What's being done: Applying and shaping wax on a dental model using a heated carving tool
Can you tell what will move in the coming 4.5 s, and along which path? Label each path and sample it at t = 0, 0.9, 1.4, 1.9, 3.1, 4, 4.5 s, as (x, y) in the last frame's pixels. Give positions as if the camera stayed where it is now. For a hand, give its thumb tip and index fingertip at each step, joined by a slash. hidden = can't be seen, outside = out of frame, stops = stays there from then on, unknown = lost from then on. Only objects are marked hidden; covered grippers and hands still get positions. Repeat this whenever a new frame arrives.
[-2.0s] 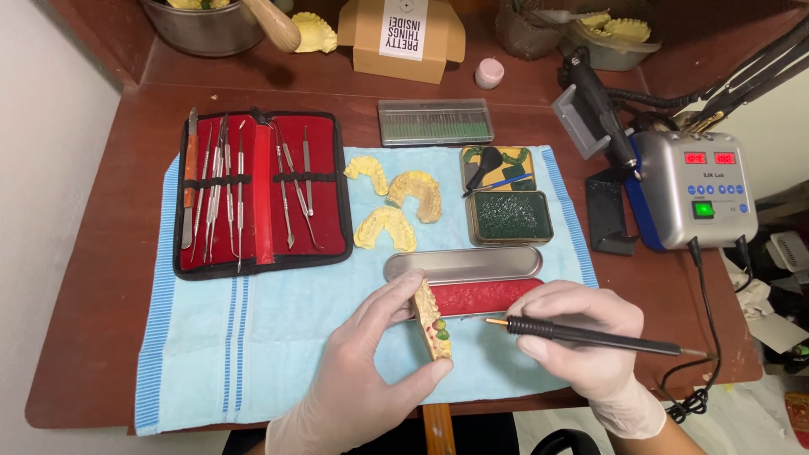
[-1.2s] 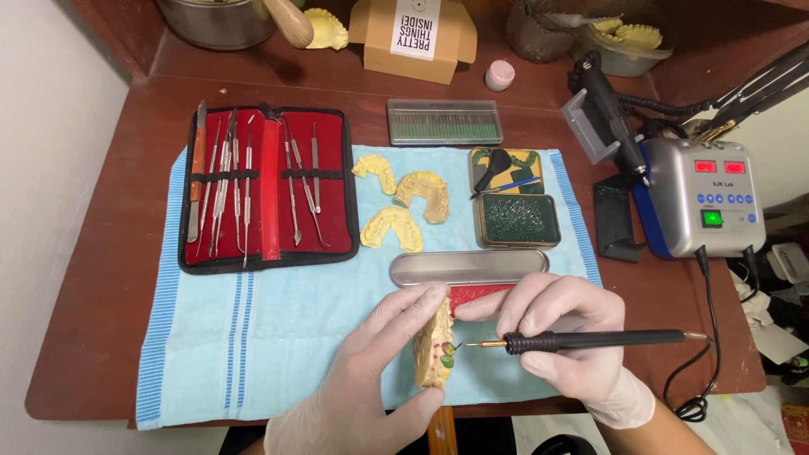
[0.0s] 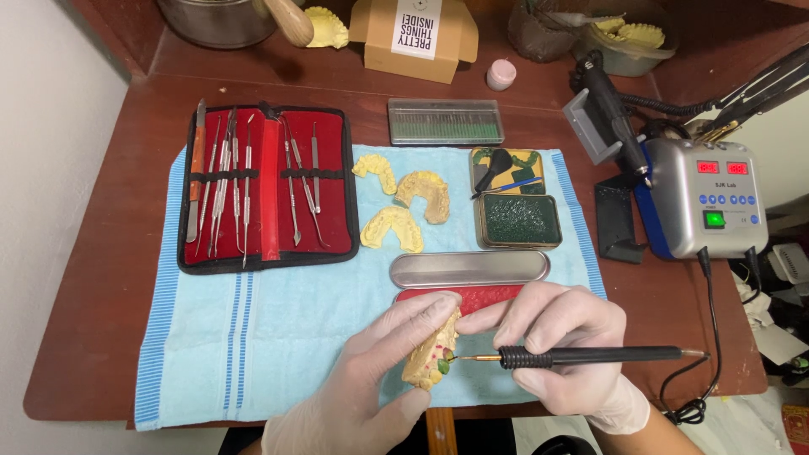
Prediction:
yellow dental model with green and red wax: (432, 349) (433, 351) (433, 352) (433, 352) (434, 353) (429, 331) (430, 332)
black corded electric wax carving pen: (576, 355) (575, 355) (575, 354) (576, 355) (578, 344) (564, 297) (563, 297)
left hand: (419, 383)/(450, 305) (428, 383)/(449, 306) (422, 383)/(451, 306) (422, 384)/(452, 307) (430, 384)/(452, 308) (444, 372)/(431, 284) (444, 374)/(431, 285)
right hand: (520, 368)/(537, 350) (518, 368)/(536, 350) (519, 369)/(536, 351) (519, 369)/(538, 350) (524, 360)/(540, 339) (502, 300)/(516, 302) (499, 300)/(516, 301)

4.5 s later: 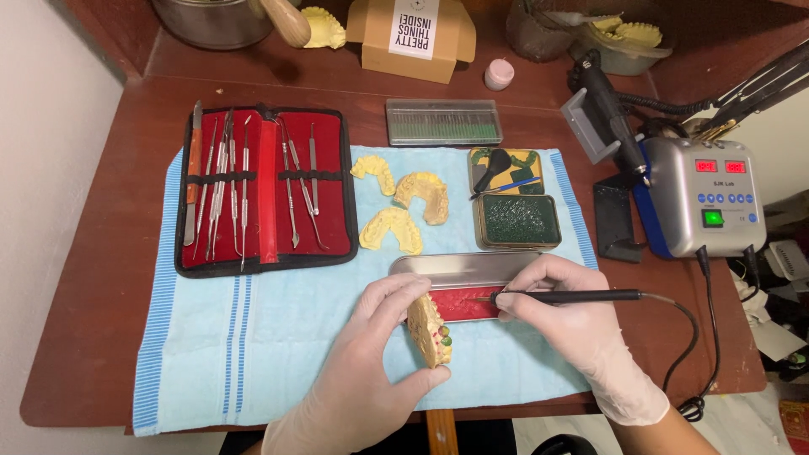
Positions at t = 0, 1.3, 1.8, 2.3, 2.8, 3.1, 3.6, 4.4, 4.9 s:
yellow dental model with green and red wax: (429, 331) (430, 330) (430, 330) (430, 331) (429, 330) (430, 330) (437, 337) (441, 351) (442, 351)
black corded electric wax carving pen: (561, 296) (562, 296) (560, 297) (560, 297) (561, 297) (561, 298) (594, 343) (588, 351) (583, 351)
left hand: (443, 373)/(429, 285) (444, 372)/(430, 283) (443, 371)/(430, 284) (443, 371)/(429, 282) (443, 372)/(430, 283) (441, 370)/(430, 284) (445, 376)/(431, 286) (445, 390)/(445, 298) (446, 389)/(443, 299)
right hand: (498, 299)/(515, 300) (497, 297)/(513, 302) (497, 299)/(514, 302) (496, 297)/(512, 302) (497, 297)/(514, 302) (498, 298)/(514, 303) (537, 353)/(545, 322) (534, 369)/(539, 344) (516, 364)/(536, 347)

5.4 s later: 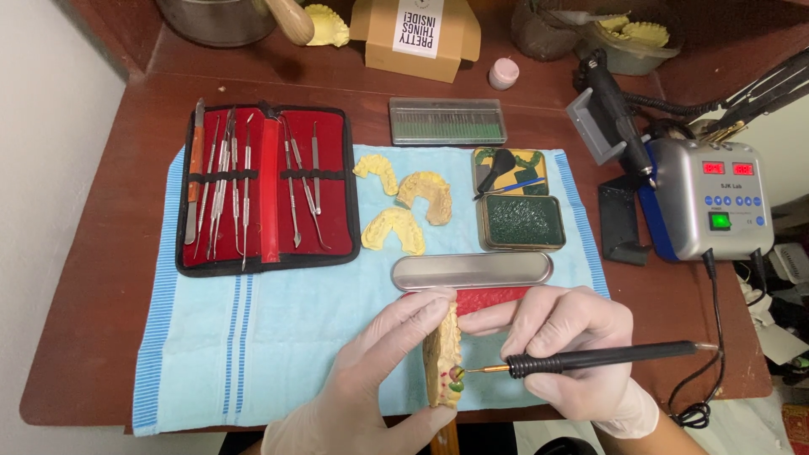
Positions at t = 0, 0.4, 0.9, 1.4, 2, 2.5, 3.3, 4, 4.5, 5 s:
yellow dental model with green and red wax: (444, 355) (443, 355) (443, 356) (444, 357) (439, 337) stops
black corded electric wax carving pen: (588, 358) (587, 358) (588, 357) (591, 354) (578, 303) (568, 301) stops
left hand: (447, 394)/(445, 304) (447, 394)/(445, 304) (447, 398)/(446, 304) (449, 396)/(445, 306) (453, 378)/(440, 289) stops
right hand: (521, 375)/(541, 354) (523, 376)/(542, 352) (519, 372)/(542, 355) (528, 369)/(542, 350) (512, 305)/(525, 299) (507, 298)/(516, 293) stops

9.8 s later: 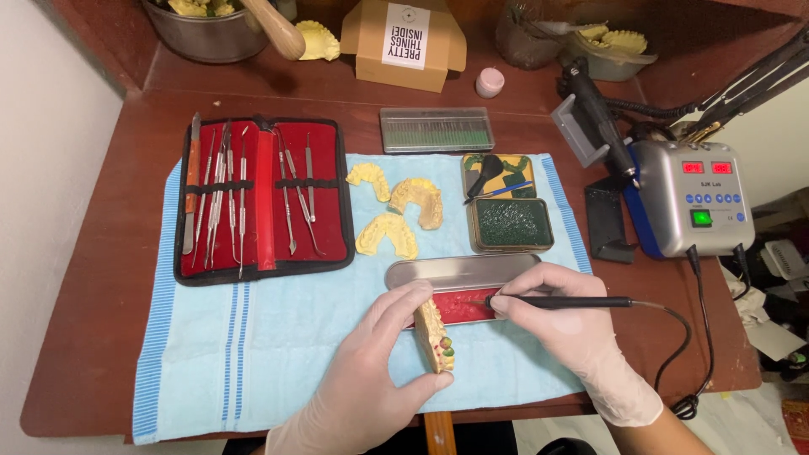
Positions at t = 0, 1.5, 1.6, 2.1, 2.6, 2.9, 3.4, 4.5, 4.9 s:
black corded electric wax carving pen: (554, 302) (579, 343) (579, 344) (582, 299) (559, 297) (554, 297) (555, 297) (553, 298) (584, 321)
right hand: (493, 301)/(504, 303) (529, 368)/(529, 327) (526, 369)/(527, 332) (521, 310)/(531, 302) (498, 305)/(507, 297) (495, 305)/(505, 298) (496, 305)/(505, 300) (495, 306)/(505, 303) (520, 324)/(536, 302)

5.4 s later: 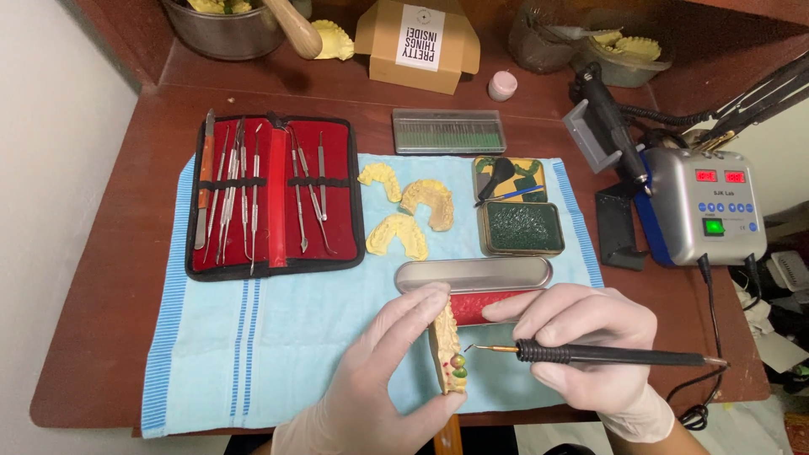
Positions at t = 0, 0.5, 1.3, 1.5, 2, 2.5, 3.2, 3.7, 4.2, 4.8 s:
yellow dental model with green and red wax: (446, 346) (449, 359) (451, 361) (451, 361) (451, 362) (451, 362) (452, 362) (453, 363) (451, 355) (444, 335)
black corded electric wax carving pen: (597, 355) (600, 362) (598, 362) (597, 362) (596, 359) (597, 358) (597, 358) (599, 357) (599, 318) (575, 313)
left hand: (457, 385)/(439, 299) (454, 389)/(450, 313) (457, 389)/(451, 315) (457, 388)/(448, 314) (457, 387)/(449, 314) (458, 390)/(452, 317) (458, 385)/(452, 318) (457, 387)/(452, 320) (449, 373)/(453, 332) (451, 365)/(443, 291)
right hand: (539, 369)/(543, 341) (536, 375)/(548, 359) (526, 374)/(542, 363) (522, 372)/(542, 363) (524, 373)/(543, 360) (523, 371)/(542, 359) (526, 371)/(542, 359) (525, 370)/(543, 358) (532, 306)/(543, 298) (513, 305)/(529, 302)

